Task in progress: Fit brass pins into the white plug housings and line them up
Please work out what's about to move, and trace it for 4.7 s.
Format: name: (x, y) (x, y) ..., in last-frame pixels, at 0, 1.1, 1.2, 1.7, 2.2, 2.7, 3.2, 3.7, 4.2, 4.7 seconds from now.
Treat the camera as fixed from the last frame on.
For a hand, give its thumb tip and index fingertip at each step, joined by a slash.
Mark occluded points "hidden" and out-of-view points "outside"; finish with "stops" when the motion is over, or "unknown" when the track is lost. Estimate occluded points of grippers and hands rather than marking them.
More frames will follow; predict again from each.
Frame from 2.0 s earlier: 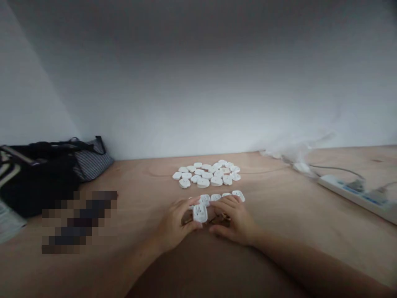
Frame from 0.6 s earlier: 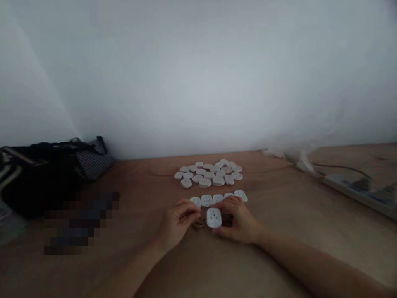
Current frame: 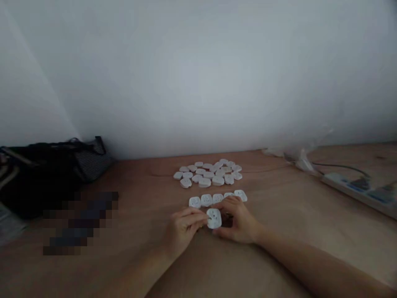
brass pin: hidden (196, 214) (196, 214) (209, 214) stops
left hand: (205, 219)/(210, 221) (194, 213)/(196, 215) (194, 212)/(195, 216) (205, 214)/(207, 219) (210, 213)/(209, 218) (212, 213)/(208, 219) (213, 214)/(204, 212) (216, 237)/(214, 212) (213, 232)/(212, 212) (214, 236)/(213, 216)
right hand: (216, 234)/(211, 212) (217, 234)/(214, 210) (217, 233)/(214, 211) (215, 236)/(211, 212) (215, 237)/(211, 213) (214, 239)/(210, 213) (213, 241)/(209, 214) (214, 240)/(213, 213) (236, 216)/(234, 215) (231, 221)/(231, 219)

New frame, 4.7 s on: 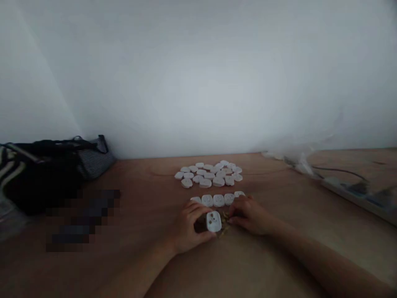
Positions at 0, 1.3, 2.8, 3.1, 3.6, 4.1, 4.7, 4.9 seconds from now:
white plug housing: (213, 221) (214, 221) (193, 203) (183, 203) (185, 204) stops
white plug housing: (195, 199) (195, 199) (195, 199) (195, 199) (211, 201) (223, 221) (221, 222) (219, 223)
brass pin: (228, 219) (218, 220) hidden hidden hidden hidden hidden hidden
left hand: (216, 235)/(215, 215) (215, 235)/(215, 213) (194, 213)/(195, 198) (185, 211)/(186, 198) (186, 212)/(188, 200) (191, 212)/(190, 204) (199, 219)/(198, 224) (204, 220)/(204, 225)
right hand: (231, 221)/(232, 219) (221, 220)/(222, 222) (215, 219)/(213, 208) (197, 217)/(194, 198) (213, 211)/(209, 191) (225, 233)/(220, 212) (222, 238)/(219, 217) (220, 239)/(216, 214)

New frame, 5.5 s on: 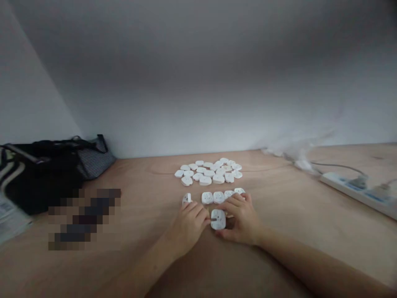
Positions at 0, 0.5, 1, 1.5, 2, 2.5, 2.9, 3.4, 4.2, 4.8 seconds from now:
brass pin: hidden hidden hidden (202, 220) (207, 213) (212, 214) (211, 213) (213, 216) (213, 217) (208, 212)
left hand: (209, 219)/(207, 223) (208, 218)/(207, 222) (212, 217)/(209, 211) (198, 219)/(201, 222) (204, 212)/(206, 215) (211, 211)/(210, 220) (214, 212)/(210, 214) (214, 211)/(211, 210) (219, 238)/(219, 209) (213, 228)/(211, 208)
right hand: (219, 233)/(217, 213) (219, 230)/(216, 212) (216, 235)/(213, 211) (220, 233)/(218, 210) (219, 235)/(216, 210) (217, 236)/(213, 212) (216, 237)/(212, 212) (215, 238)/(210, 212) (216, 242)/(217, 212) (226, 232)/(227, 228)

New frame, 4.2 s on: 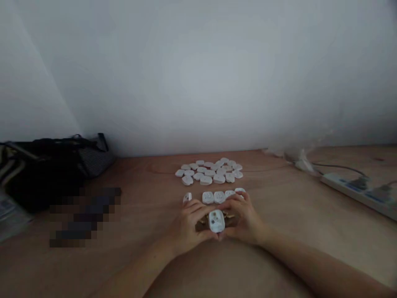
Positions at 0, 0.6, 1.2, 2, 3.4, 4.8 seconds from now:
white plug housing: (216, 221) (213, 216) (216, 219) (216, 218) (197, 196) (196, 196)
white plug housing: (208, 198) (208, 198) (208, 198) (208, 198) (208, 198) (220, 218)
brass pin: hidden (224, 228) (224, 212) (220, 216) hidden hidden
left hand: (220, 238)/(221, 208) (214, 228)/(212, 207) (219, 234)/(217, 208) (221, 232)/(218, 208) (193, 206)/(194, 191) (206, 217)/(207, 220)
right hand: (218, 242)/(218, 211) (227, 232)/(228, 228) (229, 211)/(225, 214) (225, 218)/(220, 219) (197, 204)/(196, 191) (221, 237)/(217, 208)

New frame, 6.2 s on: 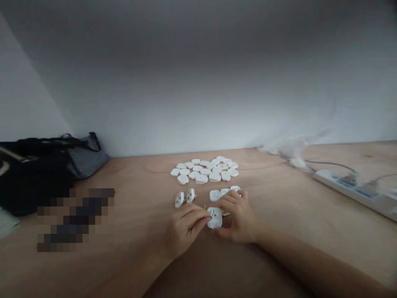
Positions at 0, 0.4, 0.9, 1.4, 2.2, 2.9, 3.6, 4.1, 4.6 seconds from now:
left hand: (208, 219)/(211, 216) (210, 220)/(212, 221) (210, 221)/(213, 221) (211, 223)/(215, 224) (203, 217)/(206, 214) (199, 211)/(201, 211) (206, 215)/(209, 212) (208, 215)/(212, 213) (211, 226)/(213, 207)
right hand: (215, 233)/(211, 210) (214, 232)/(211, 210) (214, 232)/(212, 210) (214, 233)/(212, 211) (218, 226)/(217, 205) (216, 234)/(211, 210) (214, 237)/(210, 210) (215, 235)/(214, 201) (216, 232)/(215, 194)

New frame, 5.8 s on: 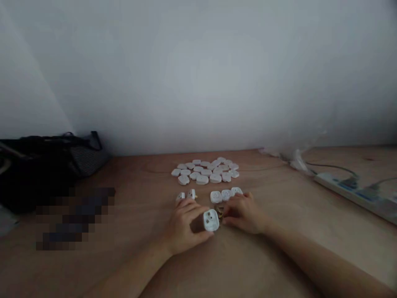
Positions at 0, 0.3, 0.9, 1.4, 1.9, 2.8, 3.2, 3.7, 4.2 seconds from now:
white plug housing: (211, 220) (211, 219) (211, 218) (211, 218) (213, 218) (204, 192) (203, 195) stops
white plug housing: (216, 197) (216, 197) (216, 197) (216, 197) (216, 197) (216, 197) (216, 197) (220, 199) (218, 219)
brass pin: (221, 221) (222, 216) (222, 208) (216, 217) (216, 217) hidden hidden hidden hidden
left hand: (212, 233)/(211, 211) (211, 232)/(211, 210) (211, 231)/(211, 210) (214, 232)/(212, 211) (215, 230)/(214, 210) (214, 241)/(222, 221) (210, 232)/(217, 215) (206, 222)/(211, 213) (205, 221)/(210, 221)
right hand: (225, 221)/(225, 217) (226, 217)/(226, 217) (223, 210)/(223, 210) (216, 218)/(219, 221) (218, 235)/(214, 205) (203, 199)/(204, 187) (209, 194)/(210, 186) (219, 208)/(219, 194) (218, 235)/(215, 212)

